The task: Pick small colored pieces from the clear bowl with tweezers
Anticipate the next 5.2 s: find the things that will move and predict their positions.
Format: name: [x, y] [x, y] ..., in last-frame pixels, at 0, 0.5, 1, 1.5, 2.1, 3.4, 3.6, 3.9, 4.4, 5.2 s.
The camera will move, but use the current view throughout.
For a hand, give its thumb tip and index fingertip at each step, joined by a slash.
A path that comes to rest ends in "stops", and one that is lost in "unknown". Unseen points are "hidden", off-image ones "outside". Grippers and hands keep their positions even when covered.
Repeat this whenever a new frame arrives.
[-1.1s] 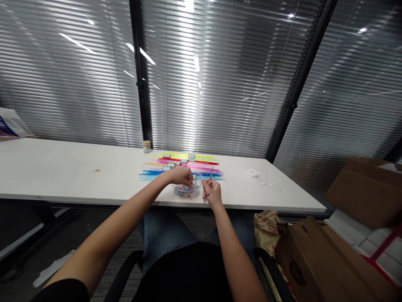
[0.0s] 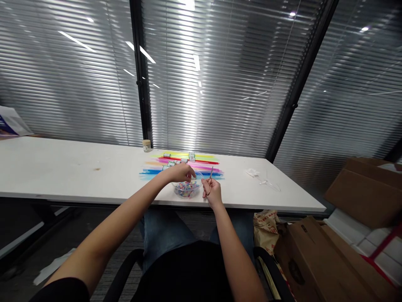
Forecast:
left hand: [189, 181]/[195, 179] [189, 181]/[191, 183] [192, 183]/[192, 184] [190, 179]/[196, 178] [185, 180]/[193, 181] [186, 183]/[190, 185] [184, 182]/[188, 185] [183, 182]/[188, 184] [185, 180]/[191, 182] [186, 183]/[189, 186]

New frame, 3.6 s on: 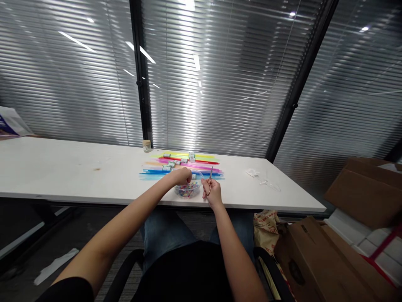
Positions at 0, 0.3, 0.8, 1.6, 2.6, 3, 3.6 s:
left hand: [184, 183]/[188, 186] [183, 183]/[188, 185] [185, 180]/[191, 182] [186, 183]/[189, 186] [195, 181]/[195, 183] stops

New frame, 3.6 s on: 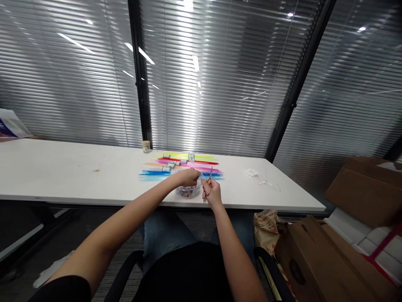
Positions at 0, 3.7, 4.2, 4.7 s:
clear plastic bowl of colored pieces: [188, 190] [153, 158] [172, 159] [193, 167]
left hand: [194, 182]/[195, 183] [143, 145]/[138, 145] [163, 149]/[164, 148] [189, 151]/[190, 153]

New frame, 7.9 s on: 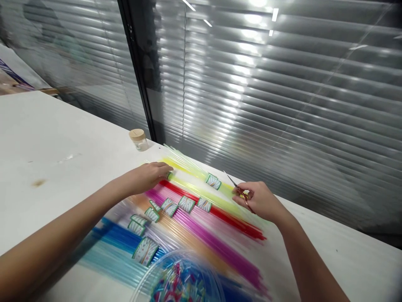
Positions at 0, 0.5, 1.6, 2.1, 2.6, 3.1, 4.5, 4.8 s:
clear plastic bowl of colored pieces: [179, 284] [179, 284] [179, 284] [179, 284] [179, 284] [179, 284] [179, 284] [186, 296]
small metal scissors: [239, 191] [233, 196] [238, 197] [238, 196] [234, 196] [234, 195] [239, 194] [236, 194]
bundle of light green straws: [211, 181] [206, 188] [205, 187] [205, 187] [205, 187] [207, 183] [205, 191] [205, 191]
left hand: [166, 175]/[173, 174] [167, 210]/[170, 205] [159, 217]/[163, 226] [167, 215]/[168, 228] [161, 219]/[167, 226] [160, 219]/[161, 233] [165, 242]/[171, 233] [158, 297]/[175, 255]
right hand: [235, 198]/[237, 201] [228, 202]/[228, 204] [229, 202]/[231, 202] [230, 201]/[232, 203] [231, 207]/[238, 207] [234, 202]/[242, 207] [240, 204]/[244, 206] [242, 206]/[243, 207]

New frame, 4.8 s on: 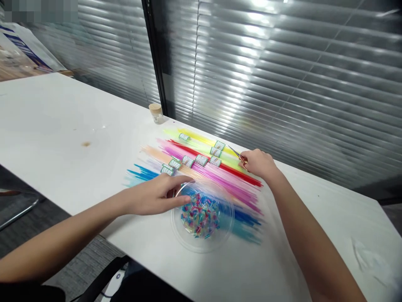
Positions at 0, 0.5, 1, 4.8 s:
clear plastic bowl of colored pieces: [202, 216] [217, 256] [223, 243] [216, 266]
small metal scissors: [239, 156] [236, 157] [231, 160] [299, 213]
left hand: [189, 195]/[196, 183] [195, 252]/[206, 231] [196, 237]/[203, 226] unknown
right hand: [244, 164]/[244, 165] [245, 164]/[243, 162] [238, 167]/[237, 163] [298, 224]/[293, 219]

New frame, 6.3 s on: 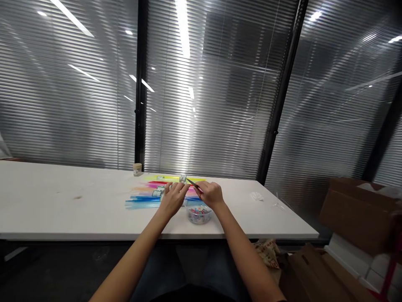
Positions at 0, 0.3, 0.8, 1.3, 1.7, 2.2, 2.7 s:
clear plastic bowl of colored pieces: [200, 213] [200, 213] [190, 200] stops
small metal scissors: [195, 186] [221, 197] [209, 191] [208, 204] [203, 208] stops
left hand: [183, 190]/[189, 187] [174, 197]/[179, 196] [177, 196]/[179, 195] [178, 195]/[179, 195] [178, 196]/[179, 197] stops
right hand: [197, 185]/[195, 186] [213, 195]/[218, 202] [203, 190]/[205, 195] [203, 200]/[200, 206] [197, 204]/[197, 213] stops

